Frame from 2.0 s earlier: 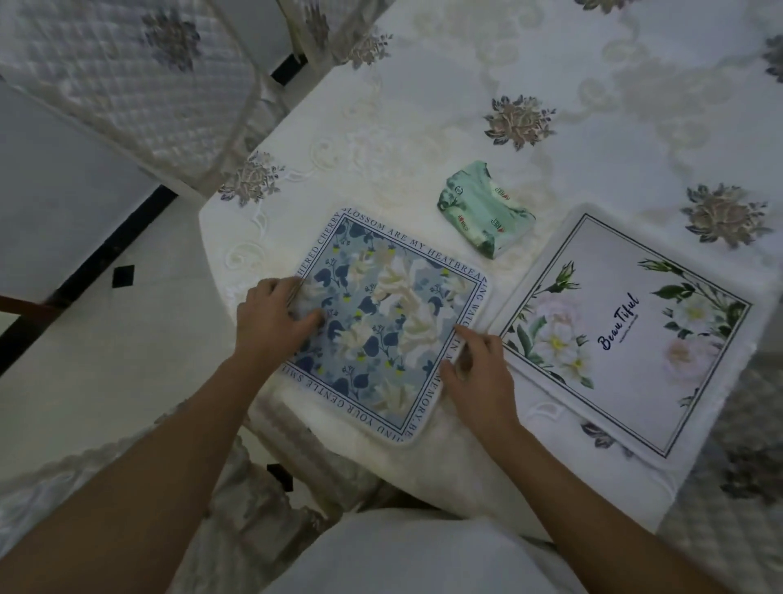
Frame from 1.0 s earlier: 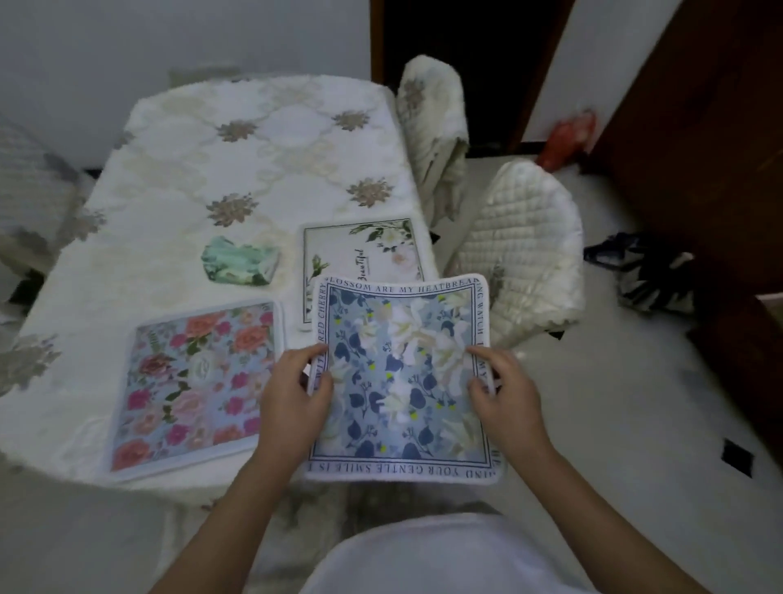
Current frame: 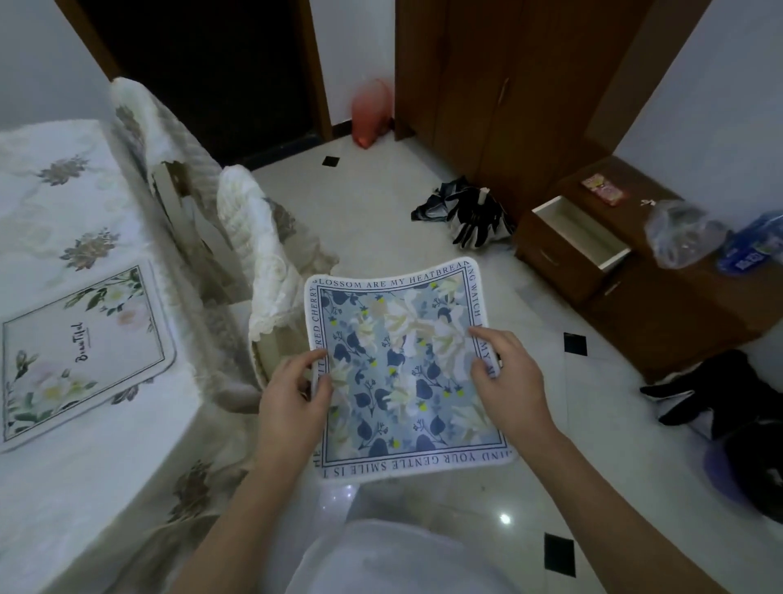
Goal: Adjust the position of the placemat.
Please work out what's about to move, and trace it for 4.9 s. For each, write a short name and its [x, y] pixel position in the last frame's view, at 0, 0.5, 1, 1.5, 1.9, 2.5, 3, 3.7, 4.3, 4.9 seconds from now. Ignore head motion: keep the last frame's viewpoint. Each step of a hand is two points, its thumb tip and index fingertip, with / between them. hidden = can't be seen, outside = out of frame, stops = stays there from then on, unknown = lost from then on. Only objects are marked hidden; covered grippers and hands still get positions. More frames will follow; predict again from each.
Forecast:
blue floral placemat with lettered border: [404, 367] [472, 264] [446, 173] [347, 132] [332, 91] [273, 51] [216, 36] [158, 24] [63, 41] [10, 78]
left hand: [325, 376]/[326, 349] [410, 245]/[419, 228] [396, 170]/[399, 155] [305, 146]/[300, 131] [289, 95]/[285, 84] [244, 64]/[235, 53] [182, 46]/[175, 35] [134, 35]/[122, 28] [43, 56]/[26, 51] [10, 86]/outside
right hand: [479, 360]/[469, 331] [536, 284]/[538, 260] [495, 176]/[490, 160] [388, 121]/[376, 108] [370, 87]/[363, 74] [298, 36]/[286, 28] [244, 24]/[233, 15] [175, 11]/[163, 6] [76, 29]/[59, 25] [6, 70]/outside

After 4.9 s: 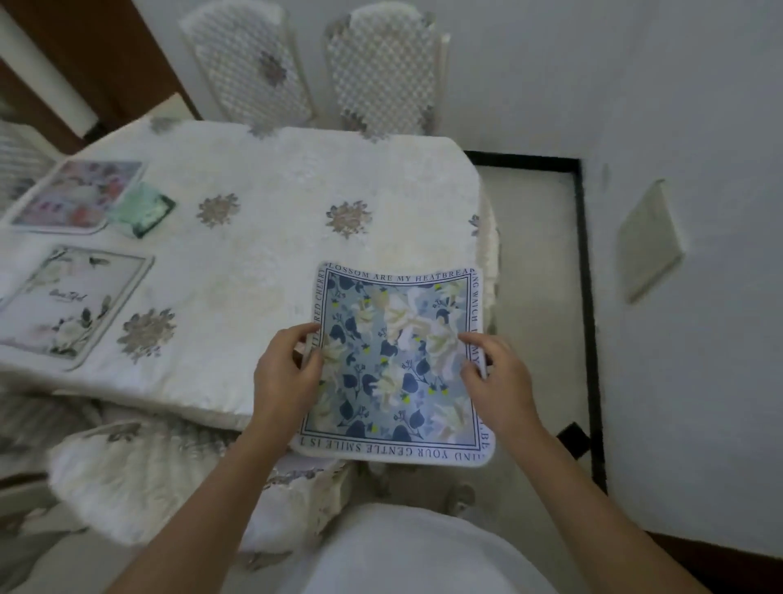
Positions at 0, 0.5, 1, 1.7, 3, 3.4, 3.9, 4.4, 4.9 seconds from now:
blue floral placemat with lettered border: [396, 358] [301, 358] [287, 341] [296, 347] [295, 354] [305, 339] [312, 324] [307, 342] [307, 340]
left hand: [317, 347]/[317, 324] [217, 374]/[212, 349] [221, 326]/[226, 311] [232, 346]/[232, 327] [211, 383]/[204, 368] [222, 338]/[217, 332] [247, 316]/[250, 306] [243, 341]/[246, 321] [285, 302]/[289, 291]
right hand: [468, 361]/[460, 335] [366, 338]/[353, 317] [349, 353]/[343, 332] [356, 370]/[359, 345] [323, 297]/[314, 293] [354, 295]/[343, 293] [372, 335]/[368, 318] [360, 361]/[361, 335] [329, 309]/[331, 291]

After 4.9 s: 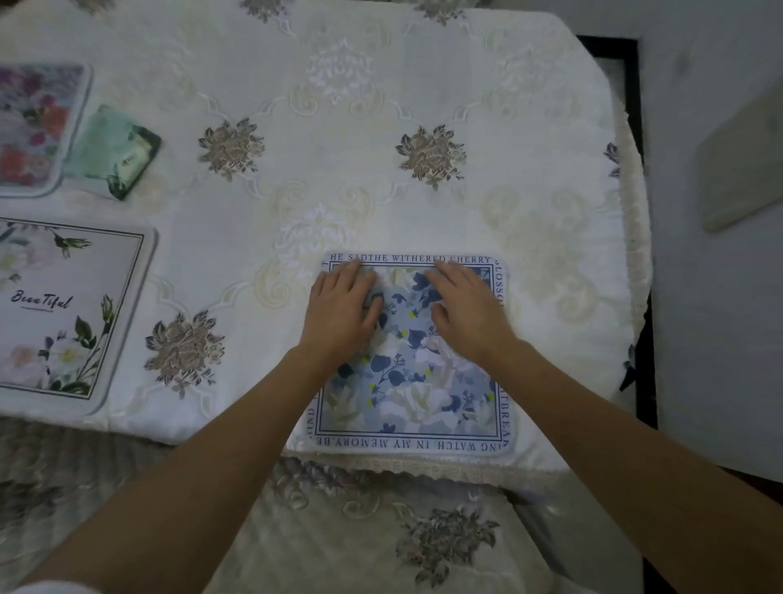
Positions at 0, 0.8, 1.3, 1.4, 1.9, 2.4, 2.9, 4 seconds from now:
left hand: [376, 299]/[369, 276] [399, 293]/[390, 265] [365, 299]/[356, 269] [363, 302]/[352, 272] [346, 401]/[339, 368] [363, 460]/[362, 421] [346, 479]/[351, 443] [340, 419]/[335, 380]
right hand: [437, 303]/[431, 274] [426, 293]/[431, 261] [467, 300]/[472, 269] [470, 304]/[478, 273] [482, 402]/[490, 363] [456, 454]/[453, 418] [461, 479]/[449, 442] [496, 433]/[492, 395]

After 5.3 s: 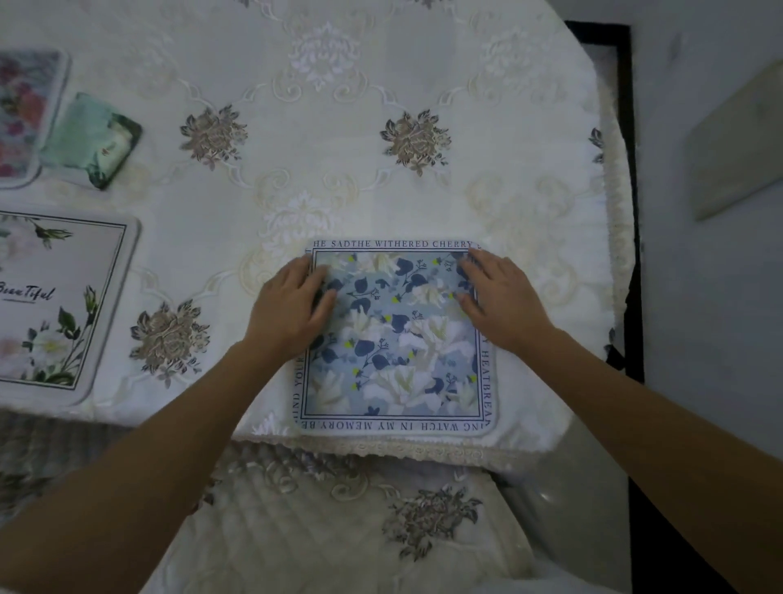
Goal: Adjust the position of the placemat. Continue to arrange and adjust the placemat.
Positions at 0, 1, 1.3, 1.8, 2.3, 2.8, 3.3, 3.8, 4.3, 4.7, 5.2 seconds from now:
left hand: [332, 292]/[321, 270] [383, 467]/[383, 430] [338, 468]/[337, 435] [322, 457]/[312, 426] [395, 518]/[364, 479] outside outside outside outside outside outside
right hand: [463, 293]/[465, 263] [437, 457]/[423, 422] [472, 458]/[456, 424] [488, 447]/[483, 407] [493, 488]/[487, 435] outside outside outside outside outside outside

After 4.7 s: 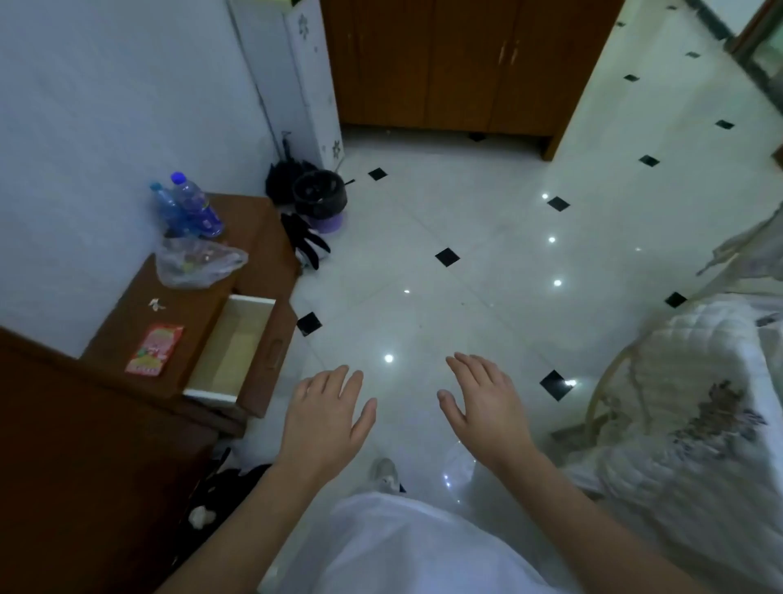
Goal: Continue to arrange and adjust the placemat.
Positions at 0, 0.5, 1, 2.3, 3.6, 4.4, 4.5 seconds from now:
left hand: [367, 400]/[353, 381] [475, 270]/[465, 262] [503, 173]/[492, 172] [700, 107]/[694, 110] outside outside outside
right hand: [445, 390]/[453, 366] [527, 306]/[541, 303] [547, 178]/[555, 179] [738, 127]/[755, 135] outside outside outside

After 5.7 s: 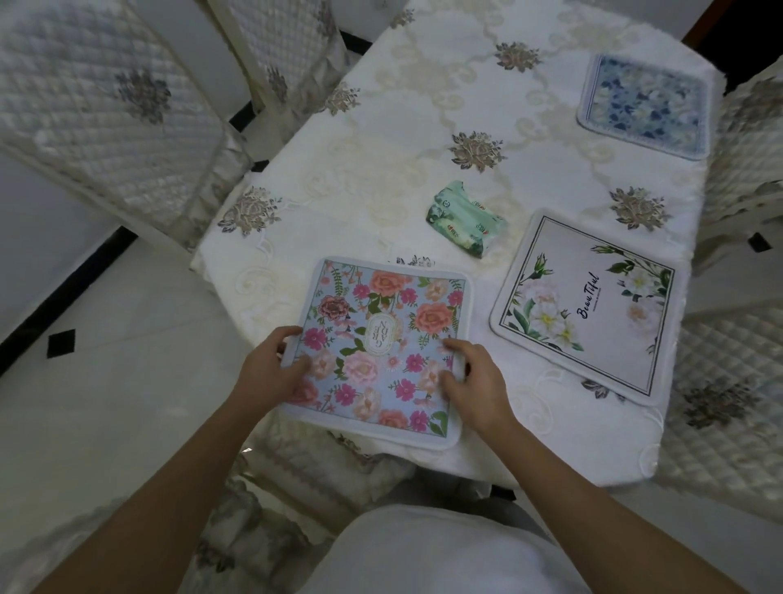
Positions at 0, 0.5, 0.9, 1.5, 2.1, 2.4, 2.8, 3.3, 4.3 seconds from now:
pink rose patterned placemat: [378, 347] [407, 393] [464, 467] outside outside outside outside outside outside
left hand: [306, 355]/[301, 331] [340, 412]/[331, 393] [404, 529]/[389, 488] outside unknown
right hand: [444, 371]/[447, 341] [491, 392]/[482, 362] [565, 471]/[552, 437] outside outside outside outside outside outside

